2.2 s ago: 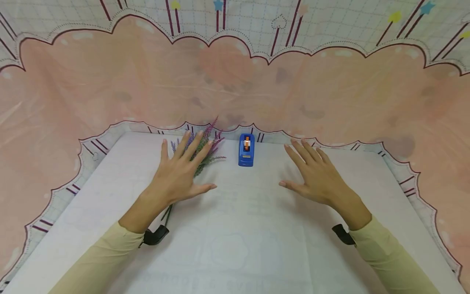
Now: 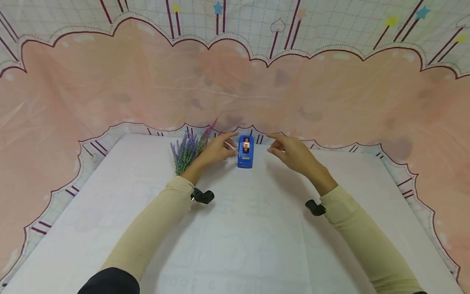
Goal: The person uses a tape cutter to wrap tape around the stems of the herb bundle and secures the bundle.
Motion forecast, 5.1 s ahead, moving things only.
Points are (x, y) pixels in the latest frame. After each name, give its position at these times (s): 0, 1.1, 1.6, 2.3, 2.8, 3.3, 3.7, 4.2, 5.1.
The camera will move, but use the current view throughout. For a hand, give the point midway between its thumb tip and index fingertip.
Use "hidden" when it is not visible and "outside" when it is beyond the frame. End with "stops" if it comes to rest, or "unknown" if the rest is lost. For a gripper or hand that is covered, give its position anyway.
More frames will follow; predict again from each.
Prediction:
right hand: (262, 144) (252, 144) (248, 143) (241, 143) (239, 145) (242, 143) (243, 144) (243, 137) (242, 149)

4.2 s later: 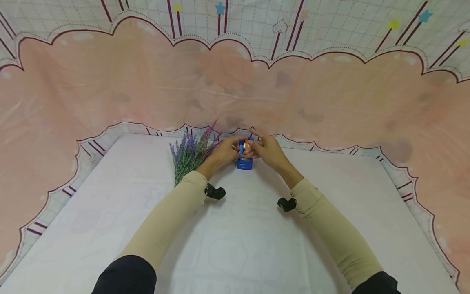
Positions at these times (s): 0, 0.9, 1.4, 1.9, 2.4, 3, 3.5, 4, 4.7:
right hand: (244, 138) (242, 151) (243, 156) (241, 161) (240, 166) (239, 170) (240, 172) (240, 175) (239, 182)

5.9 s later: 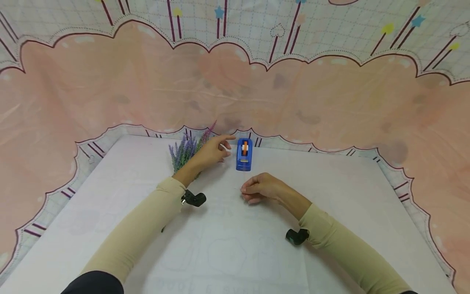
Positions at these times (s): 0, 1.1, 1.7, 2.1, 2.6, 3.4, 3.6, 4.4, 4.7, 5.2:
artificial lavender bundle: (184, 160) (184, 160) (184, 160) (190, 169) (190, 168) (192, 163) (192, 155) (237, 141) (255, 140) (263, 145)
left hand: (229, 145) (180, 169) (174, 190) (175, 188) (170, 188) (173, 202) (176, 199) (214, 183) (225, 177) (234, 173)

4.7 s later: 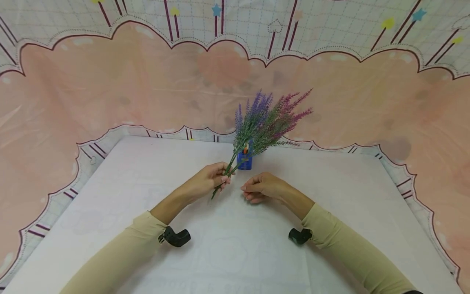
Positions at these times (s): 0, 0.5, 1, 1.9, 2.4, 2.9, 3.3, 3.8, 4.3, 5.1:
artificial lavender bundle: (253, 139) (261, 143) (277, 161) (285, 174) (289, 172) (286, 170) (287, 172) (290, 173) stops
left hand: (226, 176) (234, 172) (238, 173) (241, 177) (240, 177) (238, 177) (237, 177) (237, 176) (240, 178) (239, 181)
right hand: (238, 190) (237, 191) (238, 191) (239, 187) (247, 178) (241, 181) (241, 178) stops

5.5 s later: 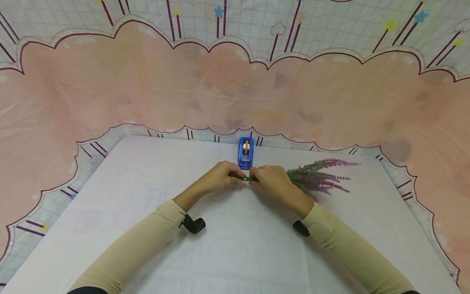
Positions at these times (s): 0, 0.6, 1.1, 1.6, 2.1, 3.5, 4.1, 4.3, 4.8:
artificial lavender bundle: (293, 176) (290, 172) (289, 172) (289, 170) (291, 172) (291, 168) stops
left hand: (238, 180) (237, 176) (235, 176) (236, 177) (237, 175) (235, 172) (233, 170) stops
right hand: (246, 182) (245, 177) (245, 176) (245, 177) (243, 176) (246, 173) stops

